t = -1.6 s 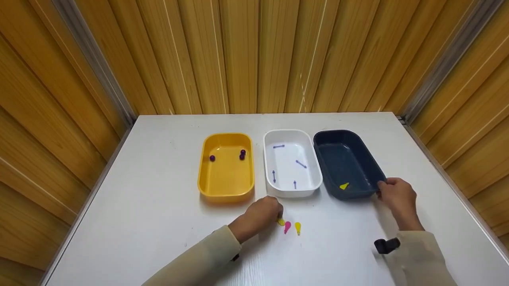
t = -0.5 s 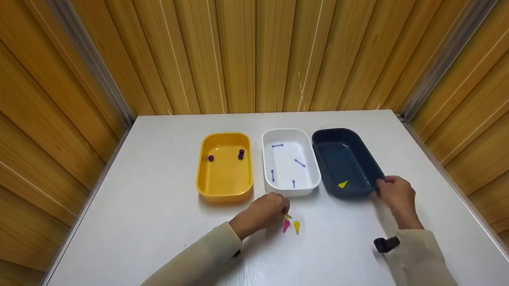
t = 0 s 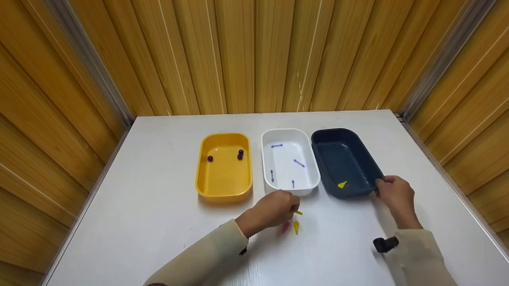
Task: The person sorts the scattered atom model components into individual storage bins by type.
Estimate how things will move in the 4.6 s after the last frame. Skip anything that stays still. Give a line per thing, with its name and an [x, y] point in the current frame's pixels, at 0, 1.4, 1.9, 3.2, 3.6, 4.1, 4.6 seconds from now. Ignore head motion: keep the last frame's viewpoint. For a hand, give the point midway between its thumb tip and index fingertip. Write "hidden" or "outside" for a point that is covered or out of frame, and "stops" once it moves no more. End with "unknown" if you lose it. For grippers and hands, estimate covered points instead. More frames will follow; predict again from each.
yellow teardrop-shaped model piece: [298, 212] [309, 207] [310, 205] [319, 198] [322, 197] [325, 194] [330, 191]
left hand: [300, 215] [311, 210] [311, 208] [321, 201] [325, 200] [327, 198] [333, 197]

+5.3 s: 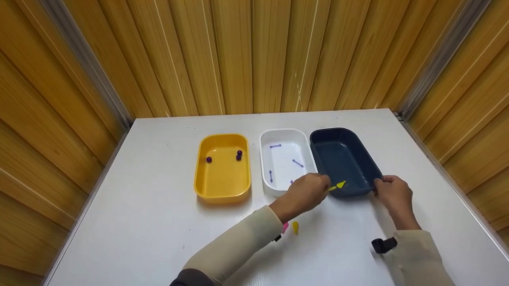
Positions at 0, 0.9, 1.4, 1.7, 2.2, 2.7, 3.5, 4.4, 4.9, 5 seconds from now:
yellow teardrop-shaped model piece: [332, 188] [335, 182] [338, 180] [339, 180] [348, 189] stops
left hand: [334, 193] [334, 186] [336, 185] [336, 184] [334, 186] [329, 192] [314, 205] [299, 214] [295, 218] [293, 218]

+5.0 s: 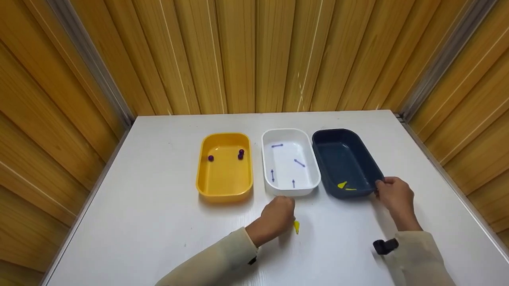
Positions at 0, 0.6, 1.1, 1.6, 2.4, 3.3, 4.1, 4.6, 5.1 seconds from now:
pink teardrop-shaped model piece: hidden hidden [288, 225] [289, 224] hidden [299, 209] [303, 208] [308, 206] [310, 204]
left hand: [295, 217] [291, 222] [289, 232] [288, 226] [293, 220] [300, 214] [305, 213] [307, 211] [309, 209]

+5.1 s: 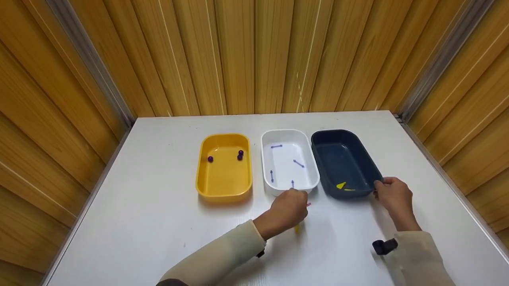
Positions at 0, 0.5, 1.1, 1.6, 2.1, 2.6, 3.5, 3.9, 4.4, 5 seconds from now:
pink teardrop-shaped model piece: [309, 204] [313, 201] [317, 200] [320, 199] [322, 197] [325, 193] [329, 186] [333, 184] [335, 183] [338, 182]
left hand: [308, 209] [312, 205] [317, 205] [318, 203] [320, 202] [324, 197] [328, 190] [333, 188] [333, 185] [337, 183]

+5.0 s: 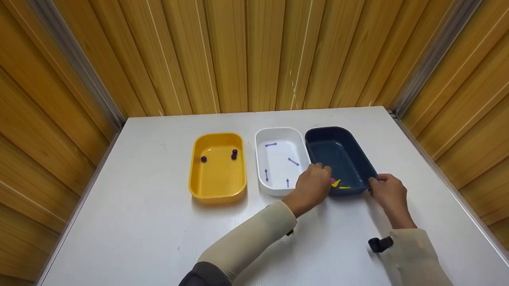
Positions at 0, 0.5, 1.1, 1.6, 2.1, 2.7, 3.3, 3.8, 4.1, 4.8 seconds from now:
pink teardrop-shaped model piece: [332, 180] hidden hidden hidden [306, 205] [307, 209] [312, 206] [321, 199] [326, 190] [330, 181]
left hand: [332, 182] [328, 184] [320, 193] [307, 207] [306, 207] [304, 208] [308, 206] [317, 201] [322, 191] [327, 183]

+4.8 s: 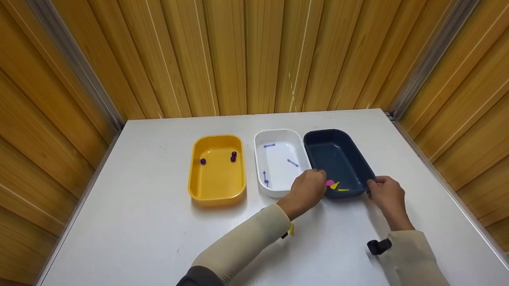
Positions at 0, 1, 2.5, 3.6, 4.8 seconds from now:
left hand: [326, 185] [325, 185] [302, 217] [295, 227] [297, 223]

